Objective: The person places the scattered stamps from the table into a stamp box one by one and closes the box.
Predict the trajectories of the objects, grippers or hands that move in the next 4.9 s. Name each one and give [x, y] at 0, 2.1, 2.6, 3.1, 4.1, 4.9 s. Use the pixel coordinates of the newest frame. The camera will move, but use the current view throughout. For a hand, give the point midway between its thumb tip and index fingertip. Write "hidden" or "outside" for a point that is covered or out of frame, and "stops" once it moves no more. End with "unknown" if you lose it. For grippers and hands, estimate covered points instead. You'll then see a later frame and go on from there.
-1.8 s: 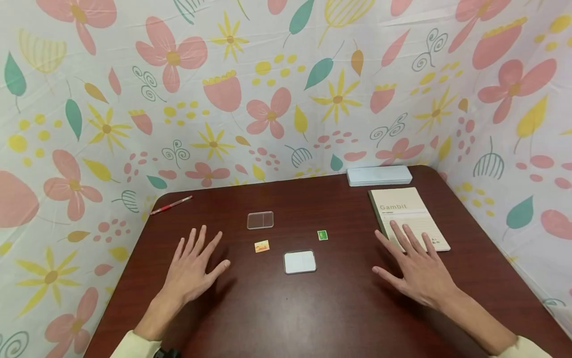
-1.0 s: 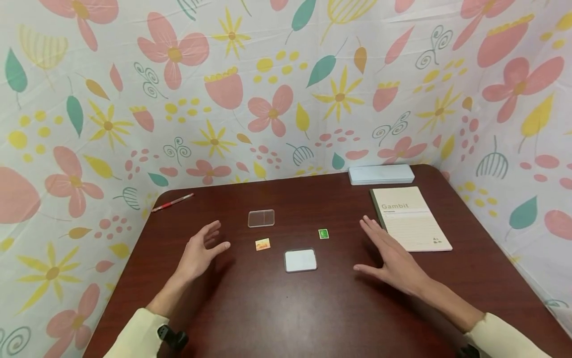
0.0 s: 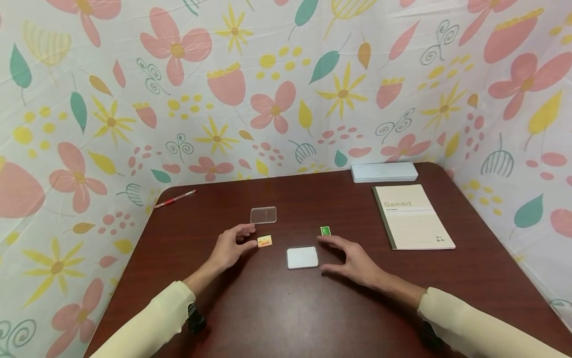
orange and yellow stamp: [265, 241] [264, 242] [263, 241] [264, 237] [264, 235] [278, 237]
left hand: [265, 235] [272, 243] [270, 242] [271, 243] [271, 231] [283, 235]

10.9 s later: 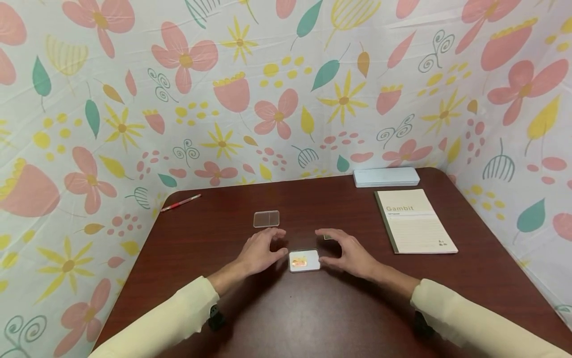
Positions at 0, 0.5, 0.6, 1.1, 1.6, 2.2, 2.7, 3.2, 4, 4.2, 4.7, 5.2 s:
left hand: [296, 243] [301, 249] [302, 252] [304, 258] unknown
right hand: [327, 247] [333, 235] stops

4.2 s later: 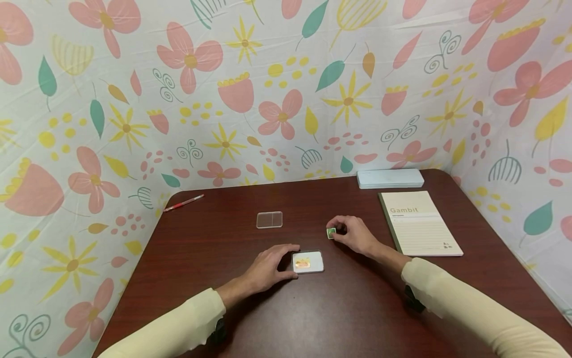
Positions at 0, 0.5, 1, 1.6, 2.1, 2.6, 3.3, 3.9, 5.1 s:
green stamp: [332, 233] [331, 233] [330, 233] [324, 239] [319, 248] [318, 255] [317, 261] stops
right hand: [339, 233] [338, 233] [338, 233] [331, 238] [327, 246] [325, 253] [324, 257] stops

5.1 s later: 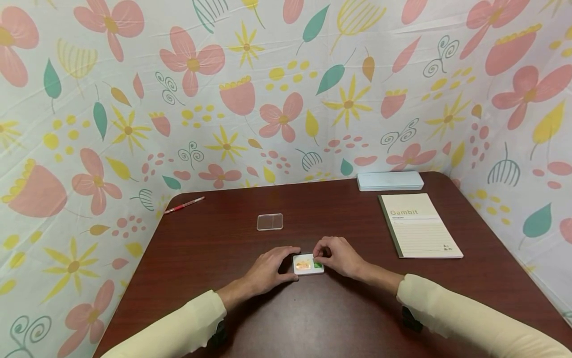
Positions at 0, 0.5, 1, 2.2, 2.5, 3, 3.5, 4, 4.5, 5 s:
right hand: [324, 259] [324, 259] [324, 259] [324, 256] [326, 251] [326, 242] [318, 231] [306, 221] [296, 219] [290, 219]

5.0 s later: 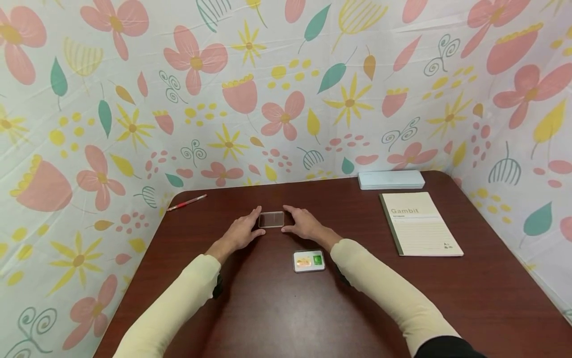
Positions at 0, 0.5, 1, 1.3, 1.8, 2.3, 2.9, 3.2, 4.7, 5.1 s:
clear plastic box lid: [272, 219] [272, 219] [274, 221] [274, 221] [274, 221] [277, 222] [289, 226] [296, 230] [309, 256] [309, 260]
left hand: [272, 219] [272, 220] [274, 221] [275, 220] [274, 221] [278, 222] [290, 227] [297, 230] [309, 256] [311, 260]
right hand: [291, 217] [290, 217] [290, 218] [290, 218] [290, 218] [293, 220] [306, 225] [313, 228] [326, 254] [327, 259]

